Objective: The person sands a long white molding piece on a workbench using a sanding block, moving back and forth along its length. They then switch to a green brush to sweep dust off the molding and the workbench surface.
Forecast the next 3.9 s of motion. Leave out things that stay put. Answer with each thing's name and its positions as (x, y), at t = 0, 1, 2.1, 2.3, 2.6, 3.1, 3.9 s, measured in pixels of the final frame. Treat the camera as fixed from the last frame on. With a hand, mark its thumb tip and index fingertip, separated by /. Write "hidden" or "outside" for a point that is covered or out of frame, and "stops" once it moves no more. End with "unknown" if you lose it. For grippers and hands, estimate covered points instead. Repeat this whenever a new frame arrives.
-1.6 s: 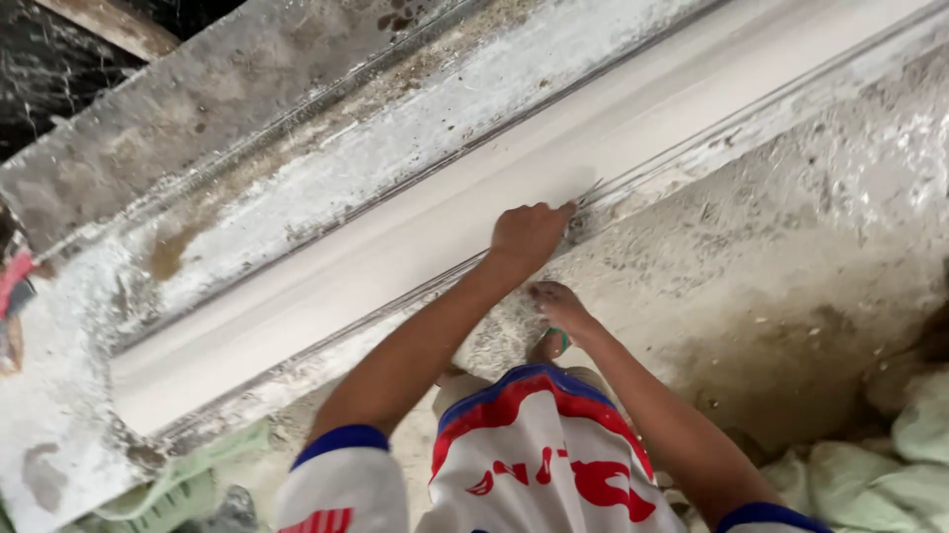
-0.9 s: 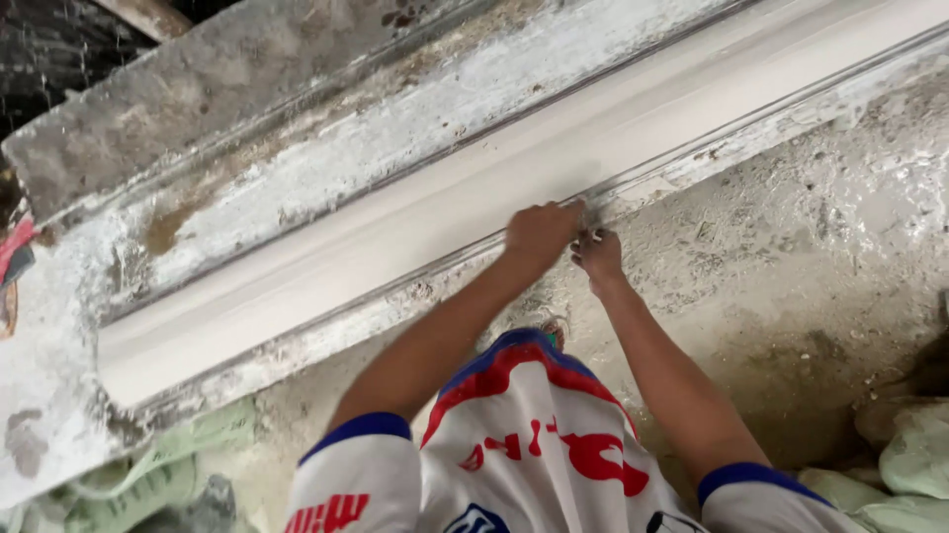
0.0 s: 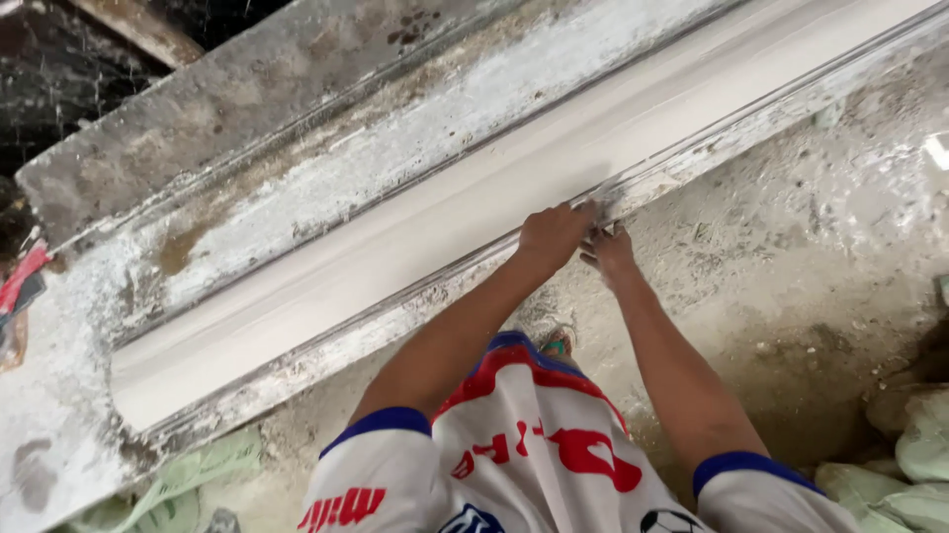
metal putty knife with dark handle: (596, 207) (539, 240) (574, 217) (664, 178) (622, 199) (657, 176) (506, 246)
left hand: (564, 227)/(581, 199) (517, 261)/(520, 246) (548, 241)/(549, 229) (647, 198)/(644, 197) (596, 227)/(598, 219) (631, 202)/(631, 202) (486, 275)/(494, 248)
right hand: (592, 224)/(619, 218) (599, 220)/(614, 220) (599, 226)/(601, 226) (592, 236)/(598, 223) (583, 242)/(589, 230) (584, 241)/(596, 223) (601, 233)/(623, 238)

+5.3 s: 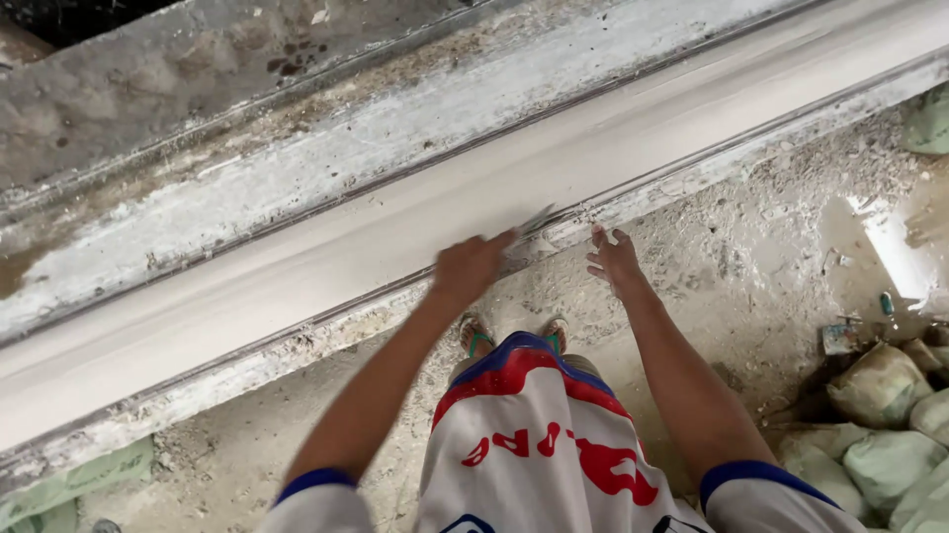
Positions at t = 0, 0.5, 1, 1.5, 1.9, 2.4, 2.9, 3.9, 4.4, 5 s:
metal putty knife with dark handle: (523, 230) (597, 206) (572, 212) (539, 211) (551, 226) (555, 229) (564, 229) (726, 167) (539, 234) (744, 149)
left hand: (495, 256)/(514, 229) (565, 232)/(588, 207) (541, 234)/(563, 208) (527, 239)/(532, 203) (518, 248)/(543, 220) (519, 255)/(543, 228) (535, 252)/(555, 222) (699, 192)/(697, 179) (531, 254)/(524, 240) (722, 175)/(733, 149)
right hand: (594, 227)/(615, 233) (599, 230)/(605, 237) (595, 227)/(600, 228) (615, 222)/(621, 215) (618, 212)/(621, 217) (627, 217)/(633, 214) (688, 208)/(701, 204) (723, 182)/(710, 188) (711, 183)/(726, 188) (715, 193)/(714, 196)

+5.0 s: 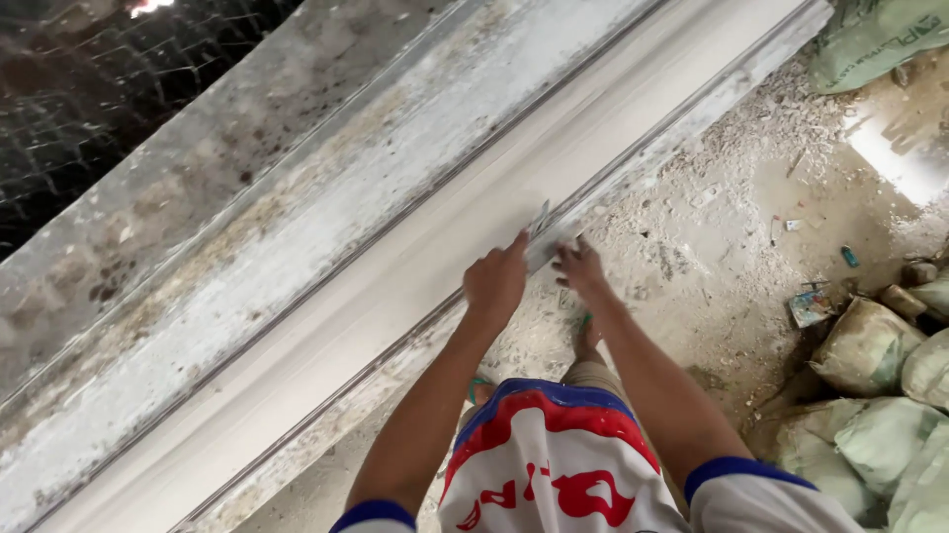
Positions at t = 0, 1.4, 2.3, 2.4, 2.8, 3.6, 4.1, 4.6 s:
metal putty knife with dark handle: (532, 230) (578, 197) (714, 69) (711, 70) (529, 217) (570, 183) (630, 133) (688, 94)
left hand: (519, 260)/(525, 231) (567, 230)/(564, 218) (698, 101)/(691, 92) (702, 103)/(691, 94) (533, 236)/(526, 230) (564, 206)/(554, 203) (626, 152)/(621, 140) (677, 119)/(664, 105)
right hand: (565, 242)/(573, 238) (636, 169)/(662, 156) (689, 160)/(678, 155) (701, 138)/(692, 132) (695, 92)/(713, 91) (716, 82)/(712, 98) stops

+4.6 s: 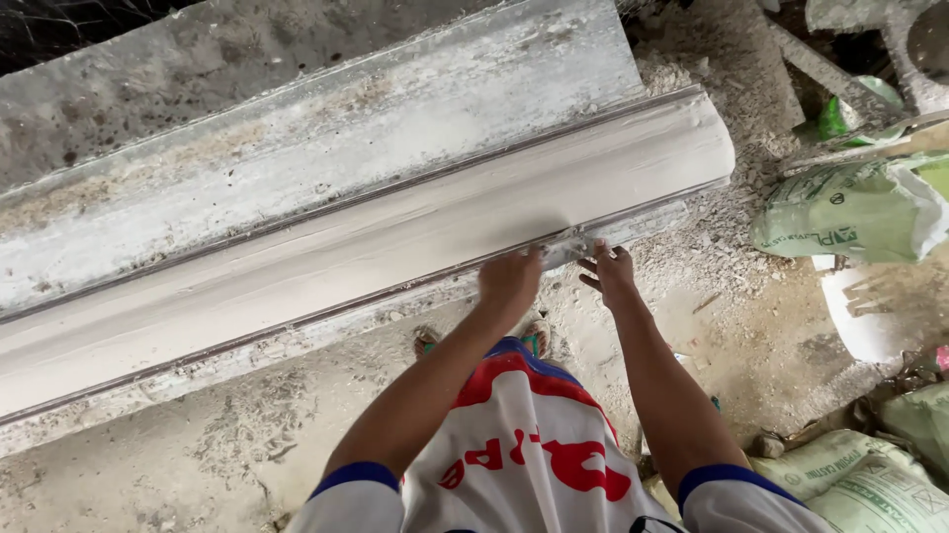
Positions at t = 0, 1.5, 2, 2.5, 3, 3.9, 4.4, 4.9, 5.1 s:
metal putty knife with dark handle: (552, 247) (517, 265) (582, 253) (621, 233) (633, 225) (584, 234) (711, 191) (722, 196) (727, 197)
left hand: (531, 266)/(529, 245) (485, 290)/(493, 270) (553, 298)/(556, 274) (593, 256)/(595, 242) (613, 245)/(610, 241) (568, 255)/(566, 244) (705, 208)/(691, 204) (697, 213)/(692, 205) (702, 214)/(700, 201)
right hand: (599, 239)/(601, 246) (594, 242)/(589, 254) (634, 238)/(627, 249) (638, 248)/(629, 253) (672, 222)/(678, 207) (671, 220)/(677, 206) (673, 225)/(678, 205) (668, 223)/(670, 216) (669, 222)/(681, 212)

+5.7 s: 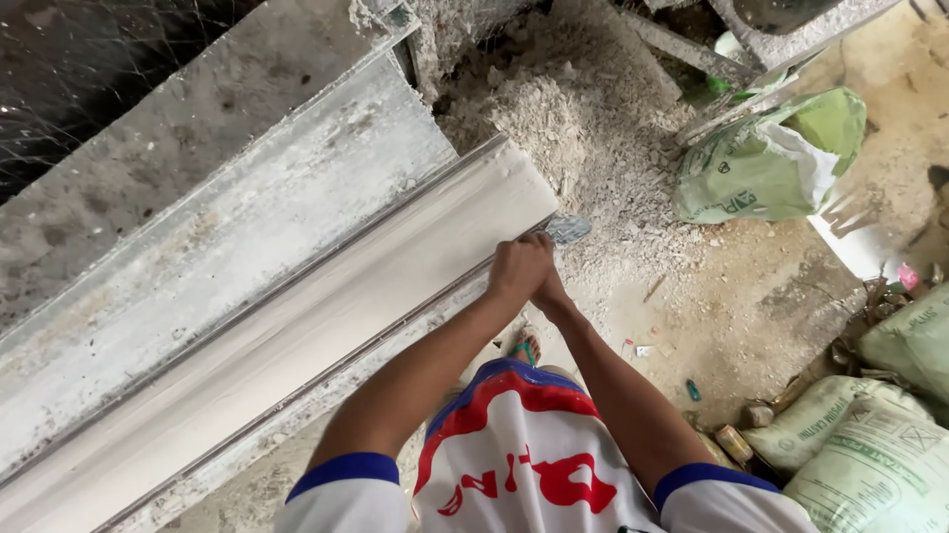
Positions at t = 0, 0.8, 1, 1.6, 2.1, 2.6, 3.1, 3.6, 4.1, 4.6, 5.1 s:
metal putty knife with dark handle: (558, 231) (555, 223) (528, 195) (385, 166) (287, 429) outside outside outside outside outside outside
left hand: (536, 252)/(534, 235) (534, 245)/(532, 229) (529, 208)/(523, 195) (374, 163)/(362, 186) (305, 456)/(288, 458) outside outside outside outside outside outside
right hand: (507, 267)/(516, 242) (506, 270)/(509, 253) (516, 271)/(518, 256) (512, 267)/(523, 247) (435, 267)/(435, 250) (274, 444)/(271, 431) outside outside outside outside outside

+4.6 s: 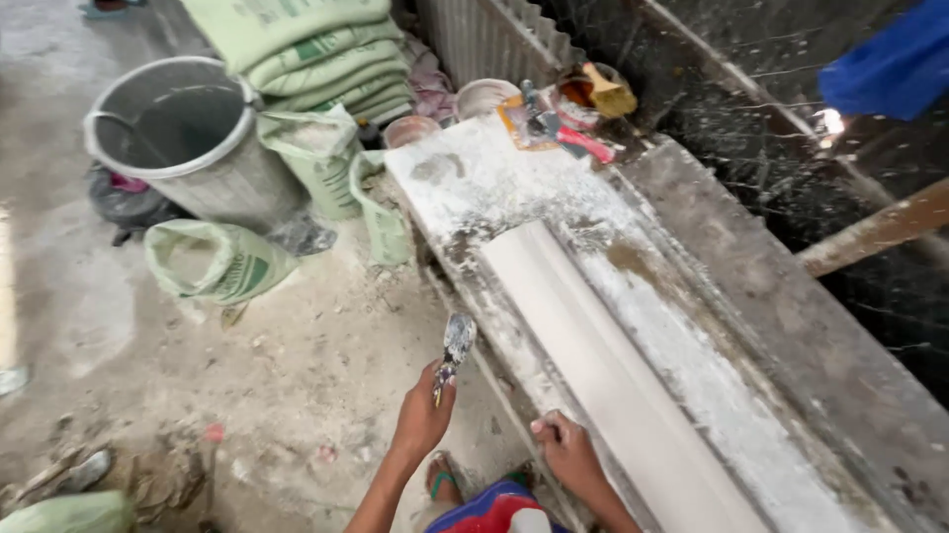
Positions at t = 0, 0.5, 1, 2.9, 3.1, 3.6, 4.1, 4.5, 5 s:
metal putty knife with dark handle: (451, 355) (542, 348) (588, 296) (544, 158) stops
green hand brush: hidden hidden hidden hidden (599, 312) (500, 304) (457, 225) (460, 218) (492, 274)
left hand: (452, 386)/(441, 366) (545, 358)/(536, 344) (580, 297)/(577, 304) (549, 251)/(545, 247) (551, 282)/(547, 278) (496, 295)/(501, 283) (459, 246)/(458, 226) (462, 229)/(454, 212) (487, 291)/(483, 262)
right hand: (542, 426)/(542, 435) (577, 390)/(572, 384) (581, 319)/(601, 301) unknown

